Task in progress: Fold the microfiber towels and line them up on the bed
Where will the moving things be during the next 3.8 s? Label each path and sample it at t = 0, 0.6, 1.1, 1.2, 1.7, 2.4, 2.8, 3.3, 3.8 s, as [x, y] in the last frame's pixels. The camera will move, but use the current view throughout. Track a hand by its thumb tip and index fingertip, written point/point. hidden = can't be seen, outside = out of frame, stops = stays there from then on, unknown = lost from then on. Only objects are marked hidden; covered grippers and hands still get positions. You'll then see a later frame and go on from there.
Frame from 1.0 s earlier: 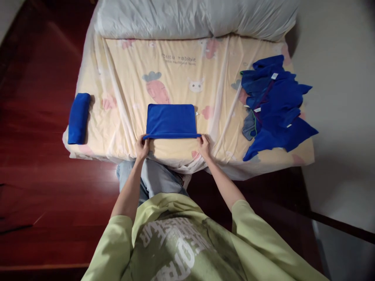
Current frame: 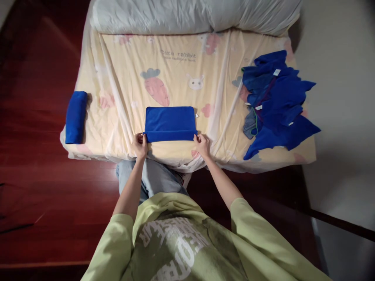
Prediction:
left hand: [144, 134]/[143, 134] [145, 138]/[148, 137] [152, 143]/[151, 134] [151, 143]/[151, 133] [144, 136]/[144, 135] [144, 135]/[144, 134] [146, 135]/[144, 133] [148, 139]/[151, 134] [148, 138]/[148, 133]
right hand: [195, 135]/[197, 141] [196, 136]/[196, 137] [195, 141]/[191, 134] [195, 142]/[191, 134] [197, 137]/[195, 133] [197, 135]/[198, 132] [196, 135]/[198, 132] [197, 137]/[192, 134] [196, 138]/[194, 132]

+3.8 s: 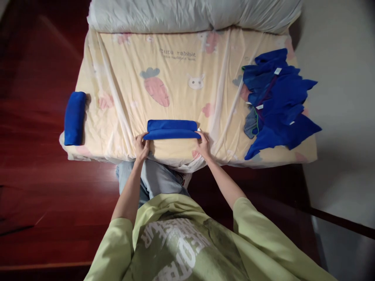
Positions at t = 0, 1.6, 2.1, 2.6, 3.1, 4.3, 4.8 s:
blue microfiber towel: [172, 130] [175, 133] [113, 123] [91, 125] [86, 124] [84, 127] [84, 127]
blue microfiber towel: [287, 92] [287, 92] [287, 92] [287, 92] [287, 92] [276, 90] [273, 88]
left hand: [148, 139]/[148, 134] [151, 131]/[155, 132] [101, 151]/[108, 143] [88, 150]/[93, 143] [89, 154]/[87, 142] unknown
right hand: [196, 138]/[195, 132] [196, 138]/[192, 134] [129, 99]/[127, 102] [90, 101]/[90, 102] [99, 109]/[90, 102] [269, 116]/[278, 105] [268, 105]/[274, 97]

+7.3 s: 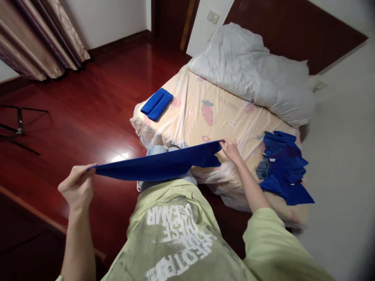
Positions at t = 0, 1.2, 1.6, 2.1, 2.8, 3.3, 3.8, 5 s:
blue microfiber towel: [161, 164] [239, 140] [237, 139] [240, 144] [235, 161] [234, 134] [232, 119] [206, 142]
left hand: [96, 168]/[95, 164] [180, 56]/[165, 71] [179, 66]/[168, 66] [181, 80]/[173, 81] [161, 106]/[159, 98] [187, 75]/[187, 77] [175, 97]/[175, 99] [173, 114]/[171, 114]
right hand: [219, 142]/[217, 143] [322, 176]/[319, 174] [326, 174]/[322, 171] [333, 178]/[325, 173] [328, 200]/[322, 199] [314, 148]/[310, 148] [274, 158]/[268, 156] [246, 156]/[246, 154]

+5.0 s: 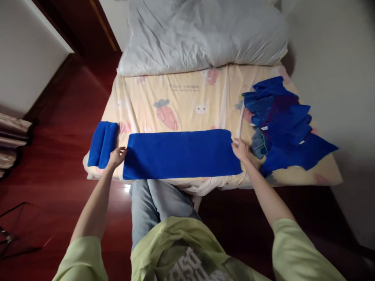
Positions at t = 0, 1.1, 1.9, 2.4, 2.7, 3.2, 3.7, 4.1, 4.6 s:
blue microfiber towel: [182, 155] [178, 153] [178, 142] stops
left hand: [126, 151]/[127, 149] [134, 129]/[129, 131] [133, 123]/[130, 123] [145, 131]/[139, 125] [143, 136]/[136, 130] [140, 158]/[133, 152] [140, 158]/[133, 151] [152, 196]/[146, 184] [139, 203]/[137, 189]
right hand: [232, 144]/[232, 140] [226, 129]/[229, 127] [226, 121]/[230, 121] [217, 129]/[224, 123] [216, 131]/[222, 125] [230, 157]/[234, 149] [230, 158]/[234, 150] [212, 169]/[218, 159] [190, 177]/[194, 164]

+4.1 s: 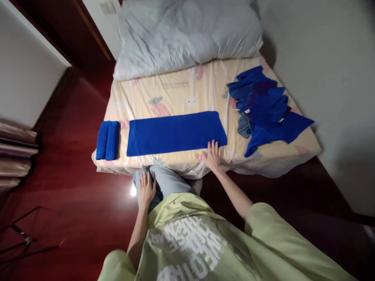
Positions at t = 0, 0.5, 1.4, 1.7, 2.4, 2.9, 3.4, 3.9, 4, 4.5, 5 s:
left hand: [154, 179]/[147, 170] [142, 185]/[140, 174] [146, 162]/[140, 153] [145, 163]/[142, 155] [143, 161]/[141, 157] [136, 162]/[136, 161] [145, 170]/[146, 167] [148, 154]/[152, 152] [149, 146]/[153, 144] [170, 117]/[172, 115] [172, 116]/[172, 116]
right hand: [204, 151]/[209, 142] [186, 160]/[189, 150] unknown

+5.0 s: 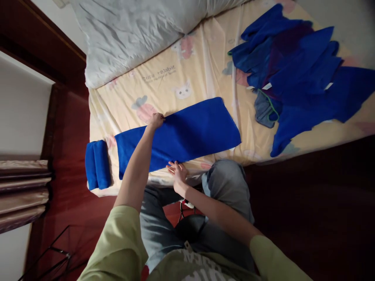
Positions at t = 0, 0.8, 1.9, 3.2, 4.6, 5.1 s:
blue microfiber towel: [175, 139] [173, 137] [120, 146] [128, 169] [100, 98] [169, 144]
left hand: [163, 120]/[164, 119] [159, 111]/[160, 110] outside outside outside [157, 179]/[152, 176]

